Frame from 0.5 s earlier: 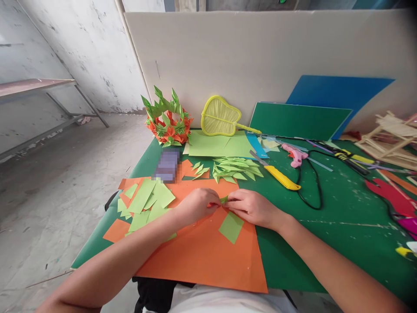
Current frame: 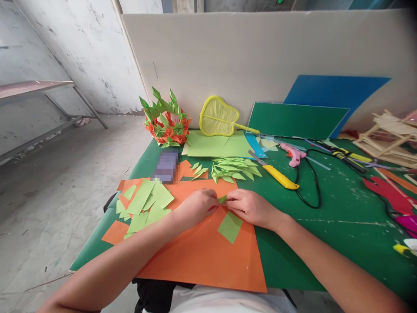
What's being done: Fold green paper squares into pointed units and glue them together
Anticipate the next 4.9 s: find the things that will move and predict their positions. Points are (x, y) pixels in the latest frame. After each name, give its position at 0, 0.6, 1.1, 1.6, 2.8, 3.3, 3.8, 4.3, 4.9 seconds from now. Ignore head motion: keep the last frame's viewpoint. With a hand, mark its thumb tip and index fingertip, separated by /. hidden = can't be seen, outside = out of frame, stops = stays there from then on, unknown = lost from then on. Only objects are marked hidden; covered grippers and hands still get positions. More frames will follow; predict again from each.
small light green folding paper: (222, 200) (222, 199) (222, 198) (222, 199) (228, 205) stops
right hand: (229, 206)/(222, 208) (229, 207)/(222, 208) (229, 206)/(222, 208) (234, 204)/(228, 211) (227, 197)/(220, 192) (228, 197)/(225, 200) (227, 198)/(224, 203) (228, 199)/(224, 205) (231, 196)/(226, 197)

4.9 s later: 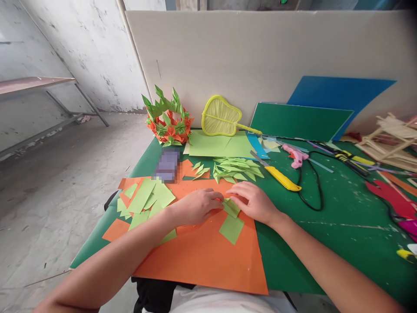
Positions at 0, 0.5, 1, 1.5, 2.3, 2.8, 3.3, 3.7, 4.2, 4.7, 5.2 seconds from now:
left hand: (219, 211)/(223, 213) (224, 201)/(222, 198) (228, 199)/(221, 208) (229, 200)/(223, 209) (228, 201)/(223, 208) (229, 197)/(221, 205) (219, 200)/(225, 203) (222, 207)/(226, 210) stops
right hand: (232, 197)/(228, 197) (227, 197)/(230, 199) (228, 199)/(229, 202) (228, 200)/(232, 205) (229, 197)/(232, 202) (229, 194)/(228, 197) (230, 197)/(229, 200) (231, 197)/(226, 198) (231, 198)/(232, 201) (232, 198)/(231, 201) (232, 202)/(231, 207)

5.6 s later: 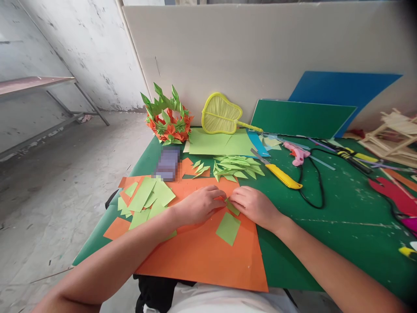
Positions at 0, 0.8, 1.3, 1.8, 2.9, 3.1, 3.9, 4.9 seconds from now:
small light green folding paper: (232, 206) (233, 206) (233, 204) (229, 199) stops
right hand: (232, 199)/(230, 205) (239, 203)/(241, 209) (233, 211)/(228, 202) (237, 202)/(229, 203) (233, 199)/(235, 201) (234, 200)/(235, 201) (233, 199)/(233, 200) (247, 186)/(243, 188)

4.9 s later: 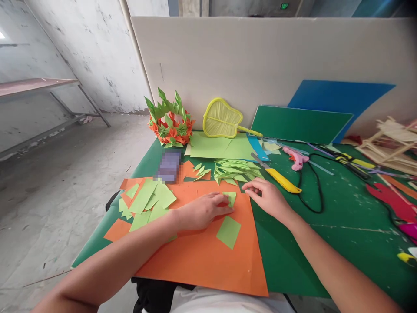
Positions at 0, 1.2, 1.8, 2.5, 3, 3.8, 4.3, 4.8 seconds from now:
left hand: (217, 213)/(234, 212) (220, 220)/(237, 211) (219, 218)/(236, 209) (221, 213)/(235, 210) (221, 213)/(235, 209) (218, 207)/(232, 202) (219, 203)/(229, 204) (220, 205)/(229, 204)
right hand: (248, 190)/(244, 191) (235, 195)/(230, 188) (233, 195)/(230, 198) (234, 197)/(229, 200) (234, 197)/(229, 201) (237, 205)/(229, 198) (239, 194)/(230, 194) (234, 204)/(232, 204)

